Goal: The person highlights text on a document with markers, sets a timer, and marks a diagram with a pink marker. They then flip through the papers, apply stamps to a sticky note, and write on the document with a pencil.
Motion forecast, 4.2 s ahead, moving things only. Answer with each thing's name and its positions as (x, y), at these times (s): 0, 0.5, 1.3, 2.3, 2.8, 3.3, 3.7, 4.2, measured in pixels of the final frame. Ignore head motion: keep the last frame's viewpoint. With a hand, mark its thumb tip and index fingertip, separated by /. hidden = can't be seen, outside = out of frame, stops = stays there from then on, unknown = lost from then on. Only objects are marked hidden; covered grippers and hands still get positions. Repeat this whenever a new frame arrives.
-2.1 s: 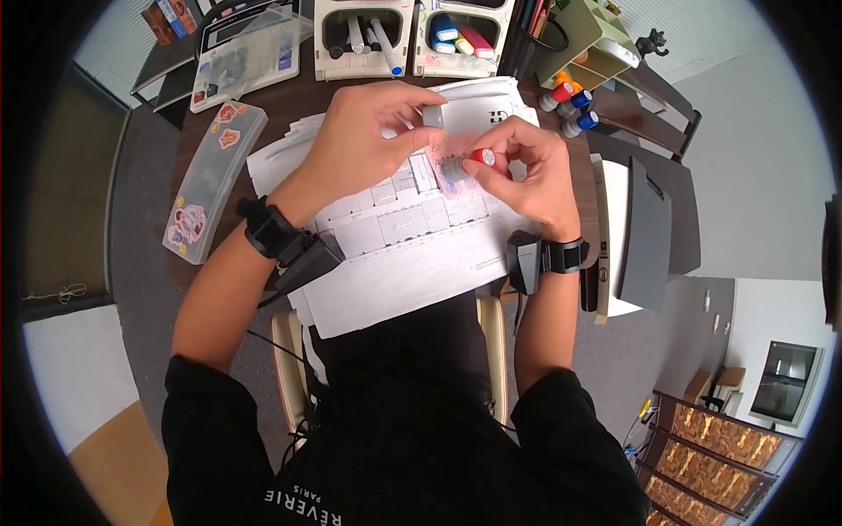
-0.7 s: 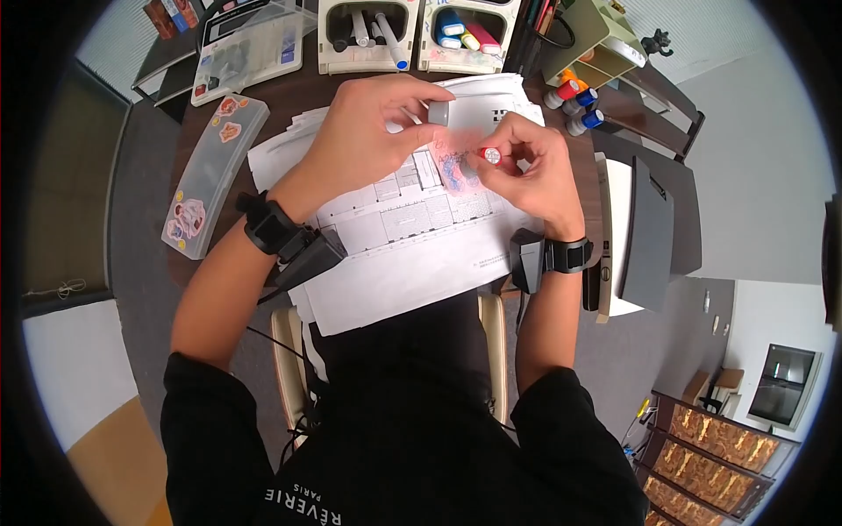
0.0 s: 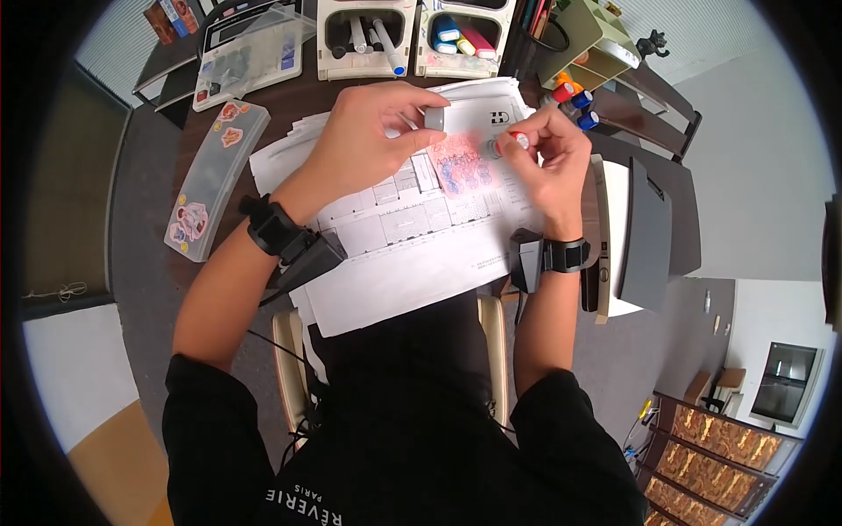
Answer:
red and grey stamp: (508, 143) (489, 152) (480, 126) (469, 132) (534, 112) (574, 139) stops
grey stamp cap: (434, 120) (434, 122) (436, 124) (439, 129) (506, 110) (558, 145) (570, 144) (570, 144)
pink stamped sticky note: (460, 166) (460, 166) (460, 166) (460, 166) (460, 166) (473, 163) (457, 125) (440, 79)
left hand: (436, 138)/(447, 106) (435, 140)/(447, 108) (435, 145)/(443, 107) (436, 147)/(449, 114) (436, 149)/(453, 109) (443, 183)/(449, 174) (430, 126)/(423, 130) (424, 102)/(420, 104)
right hand: (503, 136)/(520, 141) (476, 159)/(493, 155) (490, 139)/(498, 114) (476, 150)/(483, 125) (543, 110)/(551, 100) (572, 133)/(580, 134) (523, 171)/(528, 168) (480, 186)/(479, 181)

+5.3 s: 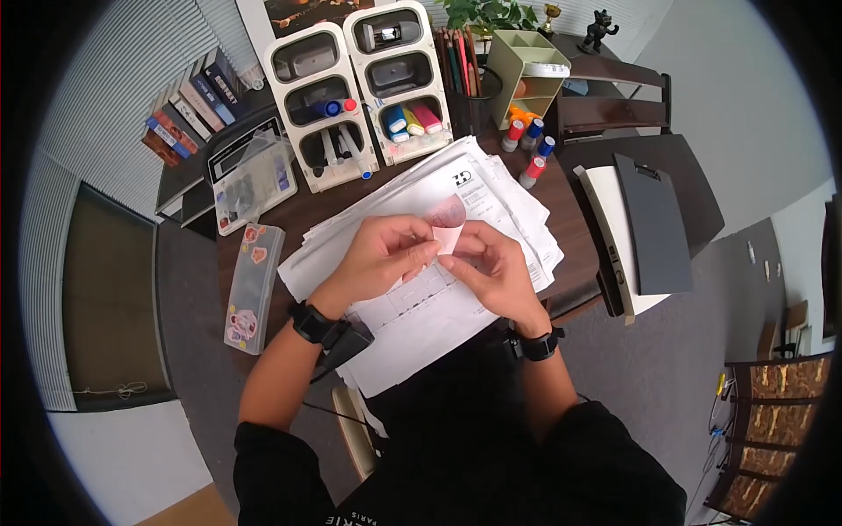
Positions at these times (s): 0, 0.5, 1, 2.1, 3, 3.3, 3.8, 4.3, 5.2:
pink stamped sticky note: (446, 225) (445, 247) (439, 247) (437, 247) (432, 248) (433, 247) (435, 248) (339, 195) (303, 381)
left hand: (435, 251)/(433, 255) (438, 248)/(437, 214) (430, 239)/(432, 230) (434, 245)/(440, 230) (434, 251)/(437, 241) (434, 248)/(433, 242) (436, 263)/(443, 234) (332, 188)/(332, 174) (290, 376)/(290, 365)
right hand: (444, 262)/(441, 230) (444, 255)/(445, 241) (453, 256)/(446, 249) (453, 252)/(448, 241) (450, 256)/(447, 246) (450, 253)/(445, 246) (464, 242)/(453, 242) (415, 385)/(418, 340) (439, 332)/(444, 328)

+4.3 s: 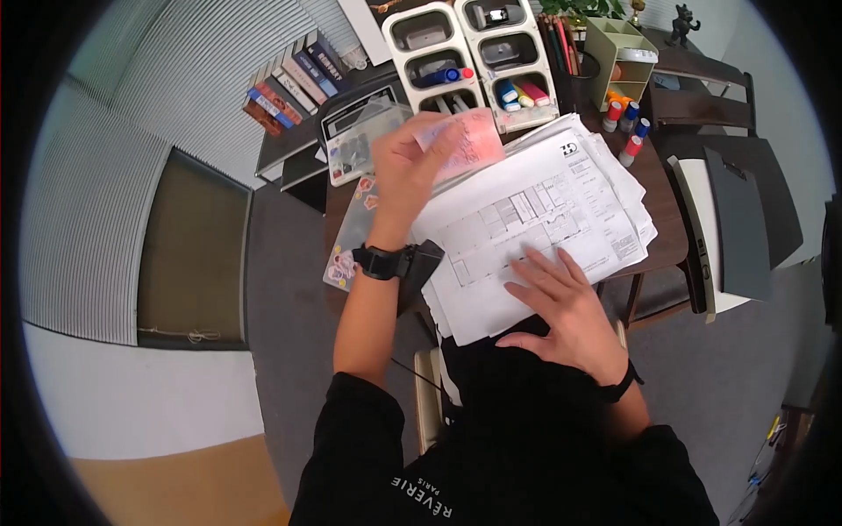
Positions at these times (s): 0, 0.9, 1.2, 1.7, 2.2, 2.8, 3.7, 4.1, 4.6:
pink stamped sticky note: (462, 142) (399, 317) (499, 295) (555, 241) (564, 242) hidden hidden hidden hidden
floor plan sheet: (516, 234) (531, 228) (562, 159) (615, 141) (600, 149) (515, 234) (531, 237) stops
left hand: (457, 133)/(456, 123) (388, 310)/(389, 301) (491, 280)/(485, 260) (543, 244)/(559, 228) (559, 290)/(577, 249) (423, 322)/(429, 322) (545, 185)/(535, 184) (528, 158)/(522, 164) (508, 127)/(517, 121)
right hand: (510, 333)/(519, 287) (541, 281)/(546, 279) (631, 200)/(624, 197) (678, 205)/(666, 197) (662, 210)/(656, 202) (545, 305)/(542, 280) (587, 237)/(591, 203) (607, 237)/(599, 223) (606, 237)/(597, 222)

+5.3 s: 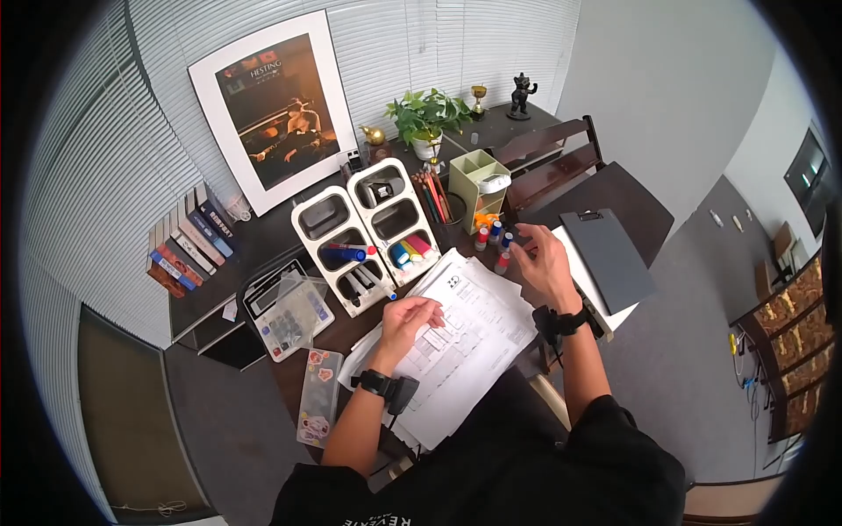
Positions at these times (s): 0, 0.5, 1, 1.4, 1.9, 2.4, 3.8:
grey and white stapler: (382, 189) (382, 189) (382, 189) (382, 189) (381, 191) (401, 191) (281, 340)
right hand: (516, 246)/(521, 228) (465, 257)/(468, 255) (367, 313)/(370, 304) (429, 198)/(427, 180) (397, 201)/(394, 180) (422, 205)/(421, 176) (281, 337)/(265, 318)

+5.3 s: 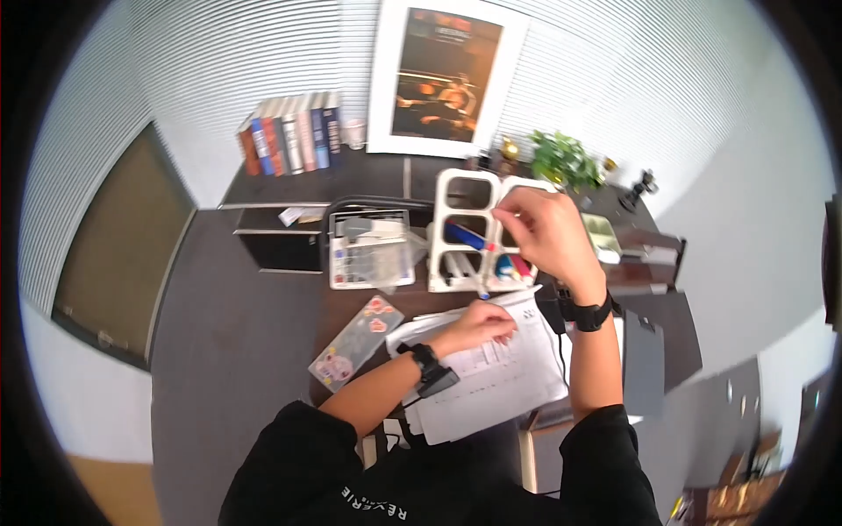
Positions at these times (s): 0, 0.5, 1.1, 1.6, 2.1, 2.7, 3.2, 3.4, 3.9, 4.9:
right hand: (498, 216)/(506, 213) (536, 289)/(540, 271) (555, 276)/(557, 271) (571, 251)/(590, 231) (548, 233)/(579, 209) (553, 233)/(570, 223) (560, 233)/(581, 219) (567, 235)/(577, 232) (570, 233)/(572, 236) (575, 232)/(584, 231)

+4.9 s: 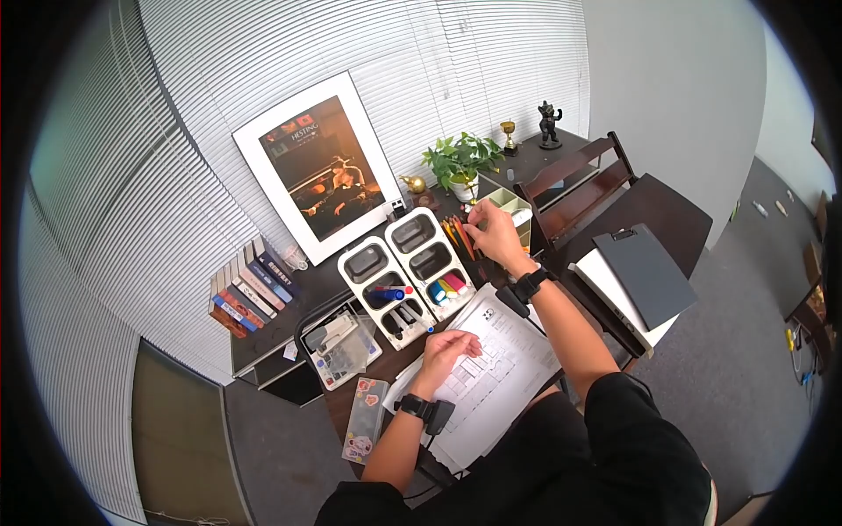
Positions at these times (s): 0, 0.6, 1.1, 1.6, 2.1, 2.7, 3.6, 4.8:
dark brown pencil: (471, 226) (520, 231) (527, 317) (491, 300) (484, 308) (474, 313) (482, 310) (480, 309)
left hand: (466, 336)/(476, 340) (465, 335)/(475, 340) (462, 332)/(467, 334) (459, 336)/(462, 334) (455, 349)/(456, 340) (449, 356)/(450, 344) stops
right hand: (467, 227)/(473, 220) (523, 204)/(516, 191) (503, 319)/(496, 325) (472, 307)/(478, 321) (472, 330)/(471, 327) (465, 333)/(465, 332) stops

